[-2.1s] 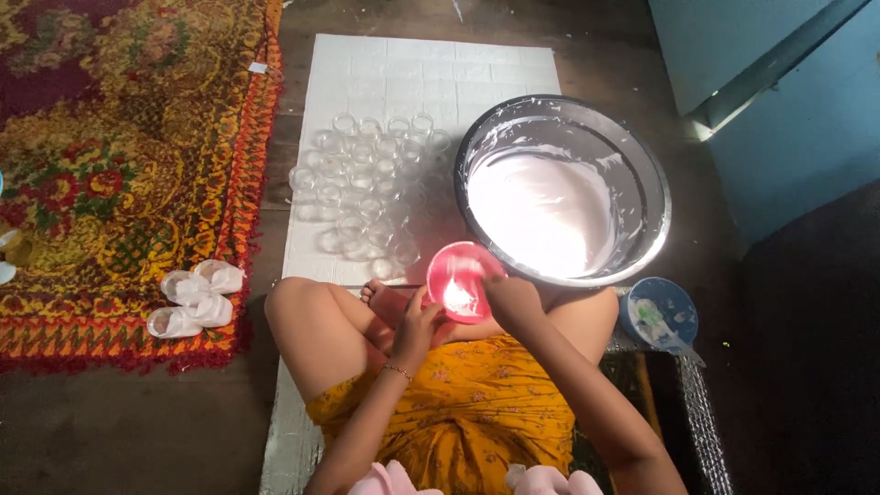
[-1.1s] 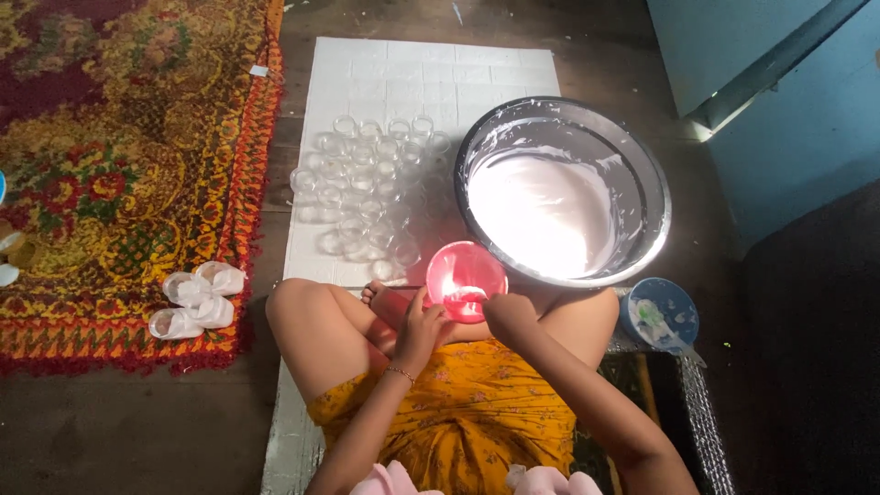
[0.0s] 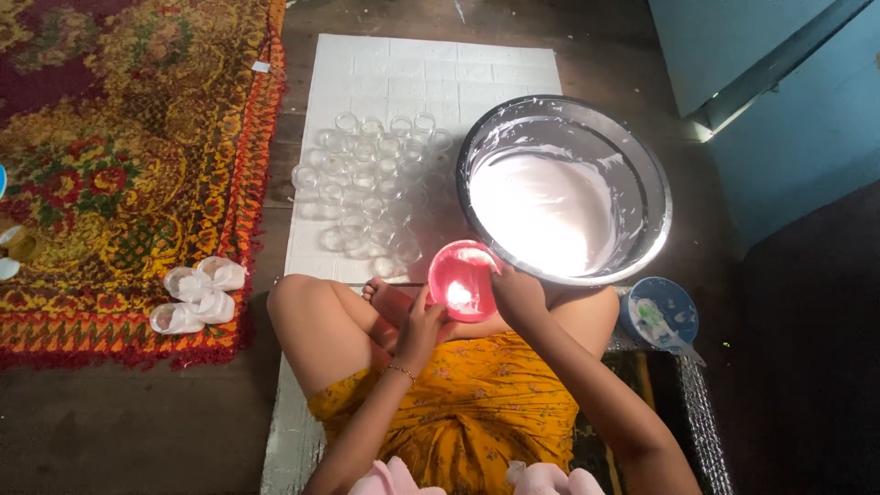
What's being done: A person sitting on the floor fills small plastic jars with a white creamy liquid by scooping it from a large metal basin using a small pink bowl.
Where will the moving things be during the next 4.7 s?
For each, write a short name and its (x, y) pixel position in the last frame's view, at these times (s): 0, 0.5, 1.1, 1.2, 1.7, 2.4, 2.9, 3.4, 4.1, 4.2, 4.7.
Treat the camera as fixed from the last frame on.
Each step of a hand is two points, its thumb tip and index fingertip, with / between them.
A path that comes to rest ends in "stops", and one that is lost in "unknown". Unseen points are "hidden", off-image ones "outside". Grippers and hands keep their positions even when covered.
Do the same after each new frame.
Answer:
metal spoon: (481, 260) (475, 292) (478, 267) (469, 260) (465, 260) (459, 280) (466, 292) (476, 289) (472, 284) (479, 263) (481, 288)
right hand: (500, 285)/(499, 280) (500, 302)/(498, 300) (501, 288)/(498, 286) (497, 281)/(487, 274) (495, 273)/(484, 273) (489, 284)/(484, 286) (494, 296)/(488, 293) (504, 285)/(501, 287) (492, 317)/(485, 290) (502, 300)/(494, 266) (499, 316)/(496, 307)

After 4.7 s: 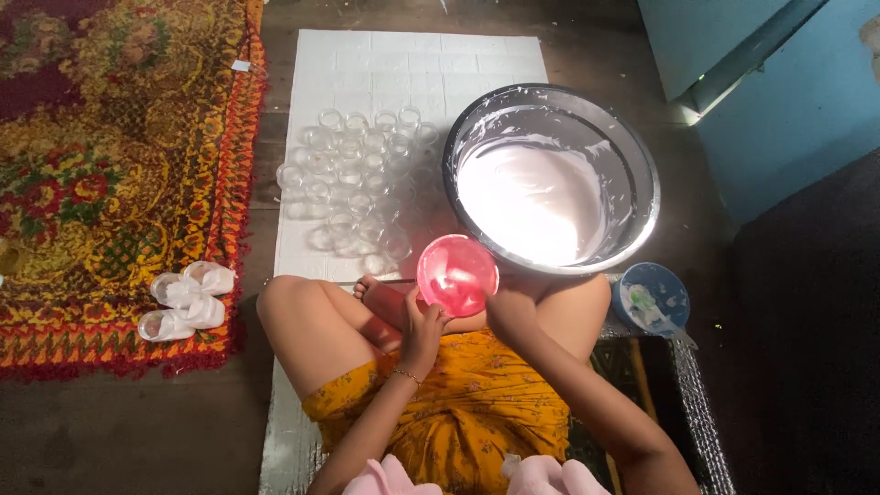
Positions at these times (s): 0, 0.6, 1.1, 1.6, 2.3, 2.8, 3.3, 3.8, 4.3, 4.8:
metal spoon: (476, 282) (473, 258) (461, 264) (460, 280) (471, 278) (471, 276) (465, 259) (463, 282) (448, 259) (460, 276)
left hand: (452, 315)/(439, 314) (453, 314)/(442, 316) (434, 313)/(435, 299) (436, 310)/(435, 307) (466, 363)/(477, 350) (492, 328)/(511, 302) (440, 330)/(423, 279) (432, 311)/(433, 305) (438, 312)/(434, 307) (432, 309)/(432, 299)
right hand: (495, 310)/(491, 301) (500, 294)/(484, 266) (488, 283)/(475, 271) (490, 290)/(488, 291) (504, 295)/(506, 292) (501, 296)/(503, 291) (502, 284)/(478, 261) (496, 280)/(490, 280) (471, 267)/(469, 273) (489, 278)/(491, 283)

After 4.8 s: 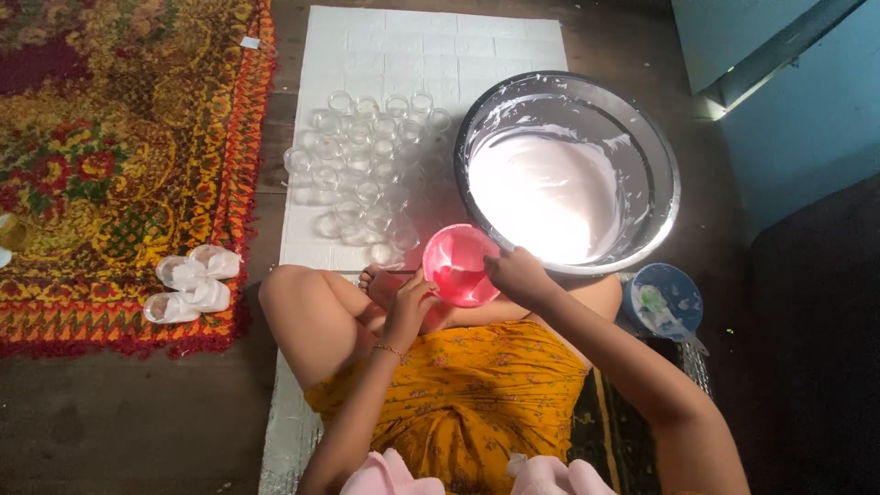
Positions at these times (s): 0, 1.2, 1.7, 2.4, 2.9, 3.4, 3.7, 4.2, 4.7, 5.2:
metal spoon: (470, 265) (485, 250) (484, 247) (476, 252) (471, 259) (467, 272) (469, 257) (472, 273) (474, 267) (473, 245)
left hand: (441, 297)/(441, 287) (460, 302)/(461, 298) (462, 300)/(429, 269) (457, 306)/(448, 296) (439, 299)/(441, 296) stops
right hand: (499, 269)/(501, 274) (518, 280)/(502, 255) (505, 286)/(500, 259) (501, 282)/(490, 264) (496, 283)/(486, 275) (506, 279)/(500, 285) (496, 270)/(489, 272) (507, 288)/(502, 288) (502, 281)/(498, 281) (502, 273)/(490, 263)

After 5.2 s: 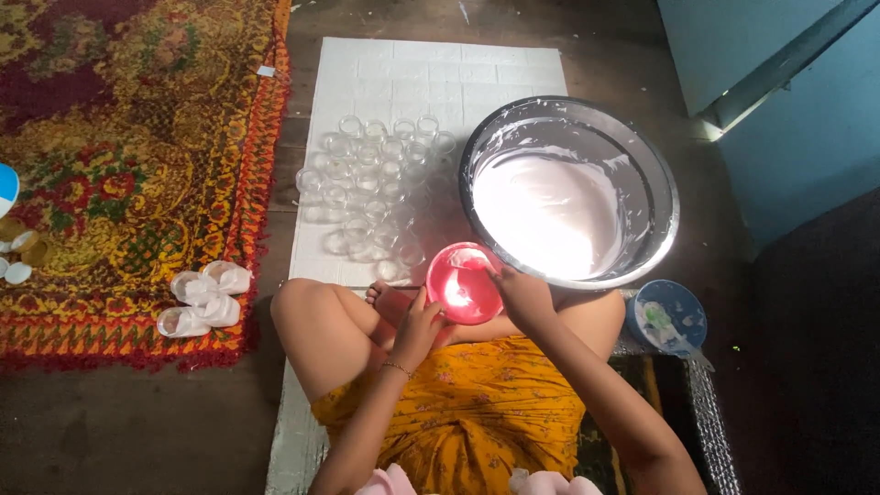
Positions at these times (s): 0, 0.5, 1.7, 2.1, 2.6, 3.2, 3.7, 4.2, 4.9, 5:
metal spoon: (477, 261) (471, 265) (465, 283) (476, 279) (498, 261) (485, 270) (472, 299) (482, 263) (476, 282) (473, 267)
left hand: (443, 316)/(447, 313) (441, 320)/(448, 307) (446, 318)/(444, 308) (439, 315)/(446, 308) (445, 317)/(447, 309) (460, 317)/(457, 318) (459, 323)/(459, 318) (455, 319)/(455, 311) (440, 305)/(440, 293) (441, 305)/(442, 293)
right hand: (506, 288)/(494, 278) (499, 281)/(486, 274) (496, 283)/(499, 290) (505, 282)/(506, 289) (512, 281)/(521, 284) (518, 291)/(502, 270) (497, 325)/(486, 306) (507, 302)/(493, 275) (512, 284)/(506, 288) (506, 275)/(497, 278)

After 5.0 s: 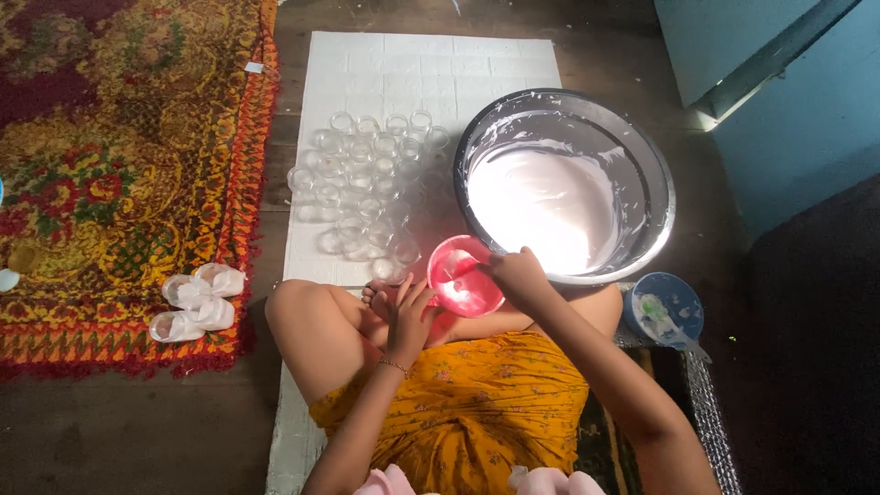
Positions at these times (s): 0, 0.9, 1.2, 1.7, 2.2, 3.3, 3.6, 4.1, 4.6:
metal spoon: (469, 265) (471, 292) (477, 264) (469, 288) (467, 292) (472, 275) (480, 261) (473, 268) (470, 285)
left hand: (437, 303)/(438, 291) (458, 318)/(448, 312) (456, 316)/(448, 314) (451, 315)/(442, 309) (462, 317)/(452, 316) (454, 317)/(447, 311) (454, 318)/(450, 318) (453, 316)/(448, 315) (452, 319)/(449, 311)
right hand: (502, 272)/(493, 276) (496, 325)/(489, 308) (503, 298)/(493, 273) (499, 314)/(491, 308) (491, 325)/(485, 308) (498, 292)/(493, 285) (502, 294)/(496, 272) (496, 291)/(491, 287) (497, 303)/(492, 299)

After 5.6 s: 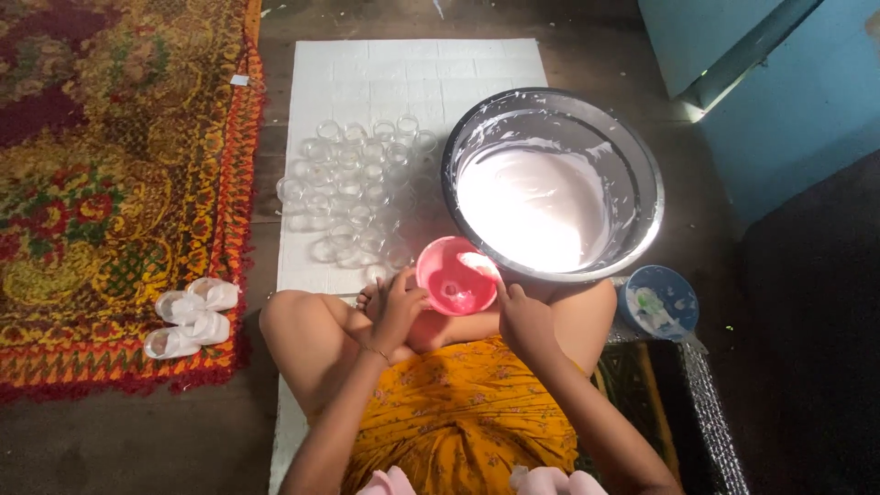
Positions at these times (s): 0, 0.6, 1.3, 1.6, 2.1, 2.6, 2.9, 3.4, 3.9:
metal spoon: (485, 269) (470, 278) (463, 297) (478, 272) (471, 278) (462, 295) (474, 268) (466, 282) (463, 286)
left hand: (432, 301)/(426, 296) (448, 322)/(434, 304) (458, 324)/(446, 325) (466, 326)/(452, 328) (466, 322)/(451, 327) (458, 317)/(445, 323) (463, 320)/(447, 323) (459, 314)/(420, 287) (454, 323)/(439, 302)
right hand: (509, 314)/(499, 279) (502, 316)/(490, 295) (487, 320)/(482, 309) (487, 308)/(492, 285) (493, 313)/(488, 300) (488, 319)/(485, 316) (496, 303)/(487, 280) (495, 306)/(489, 301) (488, 300)/(484, 302)

